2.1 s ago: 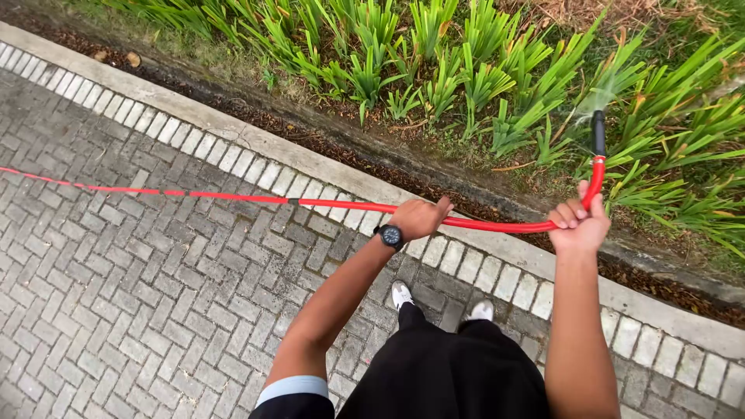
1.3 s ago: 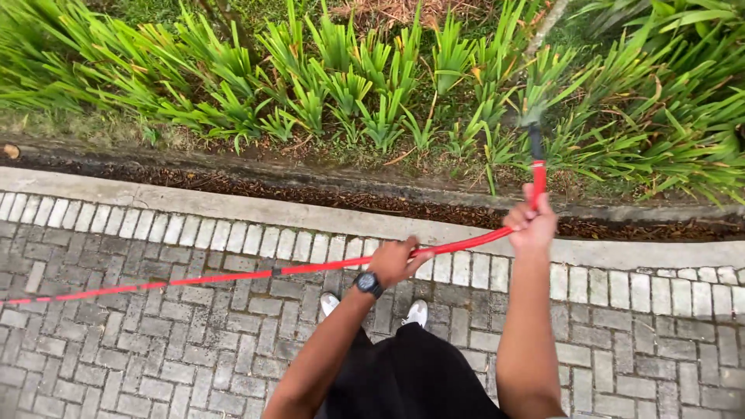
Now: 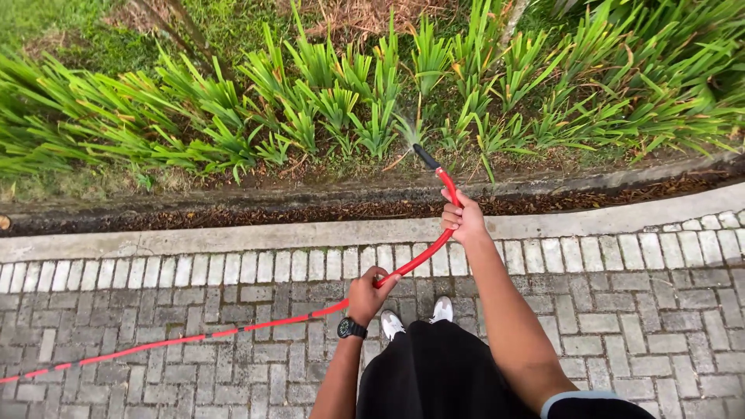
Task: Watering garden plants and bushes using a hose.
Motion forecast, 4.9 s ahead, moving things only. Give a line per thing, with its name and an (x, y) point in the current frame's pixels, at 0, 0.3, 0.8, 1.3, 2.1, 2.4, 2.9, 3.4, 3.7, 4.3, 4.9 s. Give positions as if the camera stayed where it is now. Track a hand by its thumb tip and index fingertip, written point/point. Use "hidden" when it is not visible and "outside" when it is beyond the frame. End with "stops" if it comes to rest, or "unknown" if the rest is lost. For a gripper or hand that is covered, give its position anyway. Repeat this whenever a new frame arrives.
red garden hose with black nozzle: (424, 256) (441, 249) (499, 230) (475, 207) (445, 179) (439, 178) (437, 176) (449, 169) (458, 178) (486, 203) (555, 199)
left hand: (398, 277)/(384, 277) (411, 268)/(396, 265) (473, 239)/(456, 237) (461, 218)/(441, 219) (424, 198)/(407, 202) (419, 199)/(405, 204) (415, 200)/(402, 207) (423, 191)/(409, 198) (432, 194)/(415, 198) (454, 206)/(437, 208) (536, 201)/(513, 204)
right hand: (458, 189)/(445, 192) (490, 189)/(475, 188) (544, 185)/(535, 188) (491, 157)/(483, 159) (470, 122)/(463, 125) (460, 112)/(450, 112) (457, 104)/(449, 104) (486, 103)/(479, 102) (501, 121)/(495, 118) (543, 170)/(537, 172) (595, 168)/(593, 168)

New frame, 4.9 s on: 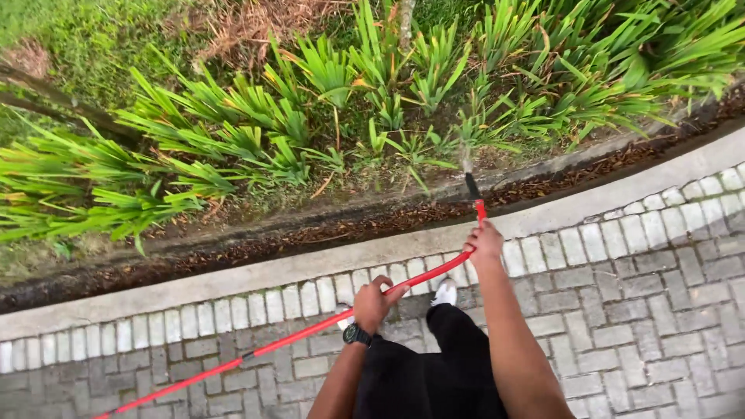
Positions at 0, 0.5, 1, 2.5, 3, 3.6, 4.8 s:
red garden hose with black nozzle: (438, 271) (528, 242) (423, 262) (485, 255) (481, 260) (486, 302) (744, 254)
left hand: (408, 288)/(390, 287) (503, 261)/(477, 258) (408, 297)/(396, 302) (482, 291)/(465, 298) (484, 305)/(465, 312) (486, 352)/(464, 354) outside/(698, 281)
right hand: (484, 220)/(481, 221) (577, 191)/(572, 190) (433, 191)/(427, 196) (482, 180)/(478, 185) (462, 186)/(455, 191) (474, 215)/(465, 218) outside

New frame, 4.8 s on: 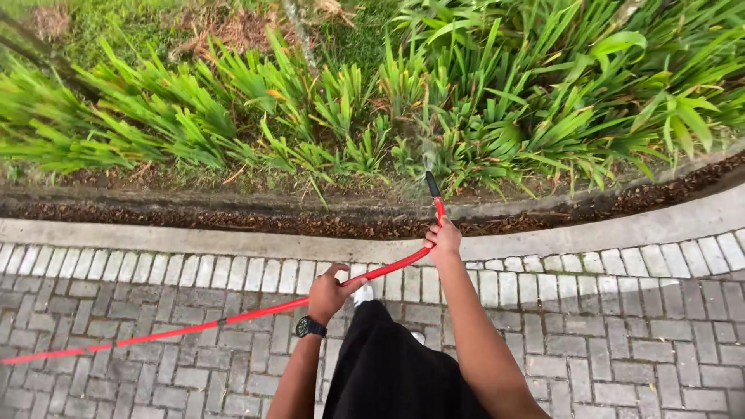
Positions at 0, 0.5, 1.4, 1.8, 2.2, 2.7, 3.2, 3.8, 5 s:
red garden hose with black nozzle: (398, 264) (496, 248) (603, 192) (645, 173) (737, 153) outside outside outside outside
left hand: (364, 282)/(345, 271) (466, 256)/(438, 213) (582, 193)/(556, 154) (636, 174)/(606, 138) (735, 155)/(696, 123) outside/(741, 165) outside outside outside
right hand: (443, 215)/(437, 214) (544, 201)/(535, 201) (640, 146)/(630, 147) (665, 129)/(657, 131) outside/(735, 106) outside/(744, 113) outside outside outside

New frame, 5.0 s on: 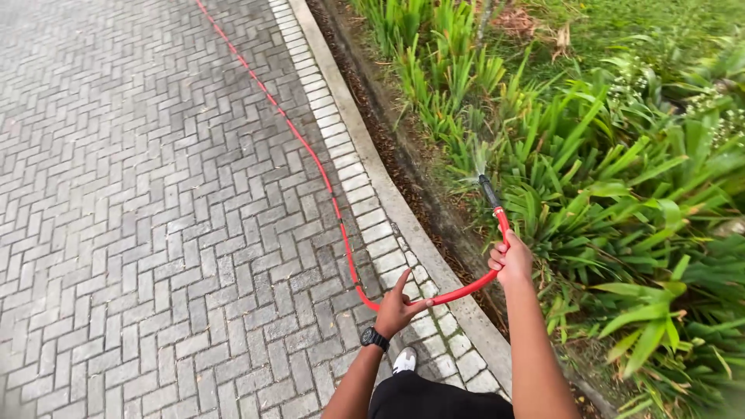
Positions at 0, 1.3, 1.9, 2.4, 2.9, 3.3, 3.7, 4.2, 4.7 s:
red garden hose with black nozzle: (463, 291) (560, 345) (608, 390) outside outside outside outside outside outside
left hand: (432, 305)/(405, 268) (531, 353)/(494, 302) (572, 377)/(550, 315) outside/(617, 370) outside outside outside outside outside
right hand: (509, 230)/(499, 226) (626, 298)/(614, 291) (707, 377)/(694, 369) outside outside outside outside outside unknown

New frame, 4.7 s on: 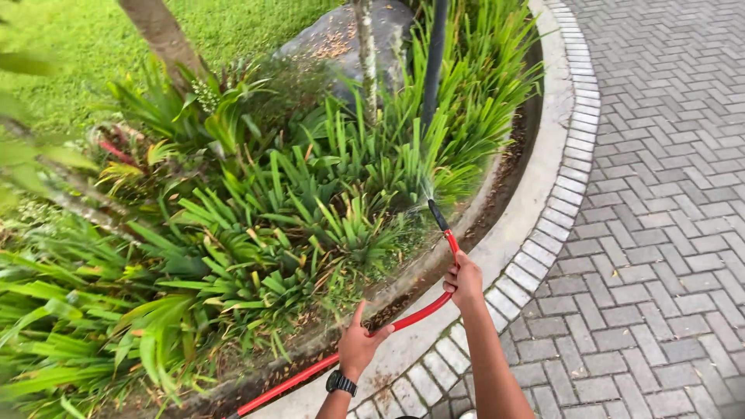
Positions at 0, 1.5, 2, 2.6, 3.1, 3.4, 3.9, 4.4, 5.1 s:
red garden hose with black nozzle: (424, 312) (508, 188) (497, 148) (522, 142) (587, 144) (621, 137) (646, 99) (636, 82) (594, 108)
left hand: (393, 328)/(359, 298) (493, 197)/(458, 189) (490, 158)/(455, 161) (539, 148)/(504, 158) (611, 152)/(576, 164) (650, 146)/(613, 159) (667, 105)/(628, 116) (660, 84)/(627, 95) (612, 123)/(586, 139)
right hand: (459, 252)/(457, 261) (521, 141)/(521, 145) (490, 110)/(490, 114) (484, 115)/(478, 120) (540, 112)/(534, 117) (574, 105)/(569, 111) (611, 68)/(605, 72) (593, 59)/(590, 63) (552, 78)/(549, 82)

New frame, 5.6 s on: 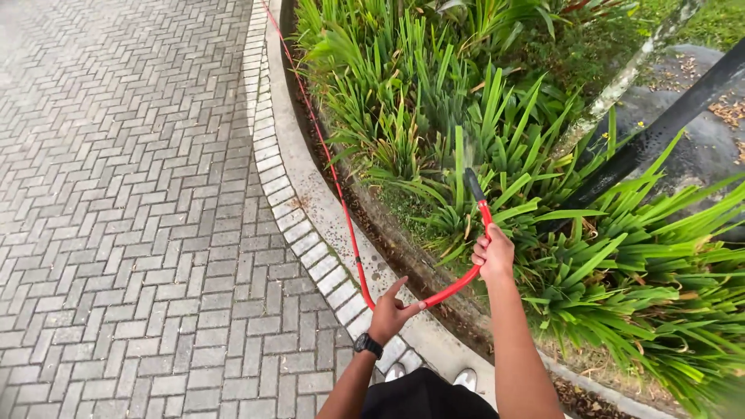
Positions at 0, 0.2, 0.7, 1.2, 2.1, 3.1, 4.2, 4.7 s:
red garden hose with black nozzle: (452, 289) (470, 285) (481, 280) (483, 283) (480, 283) (485, 298) (466, 303) (465, 311)
left hand: (423, 306)/(403, 277) (440, 302)/(417, 271) (452, 298)/(426, 265) (456, 299)/(426, 267) (446, 299)/(441, 272) (451, 311)/(446, 287) (445, 320)/(425, 323) (441, 324)/(425, 326)
right hand: (491, 224)/(483, 223) (512, 223)/(502, 219) (521, 218)/(512, 215) (523, 221)/(511, 216) (533, 229)/(523, 226) (540, 247)/(530, 242) (509, 246)/(498, 240) (521, 269)/(515, 264)

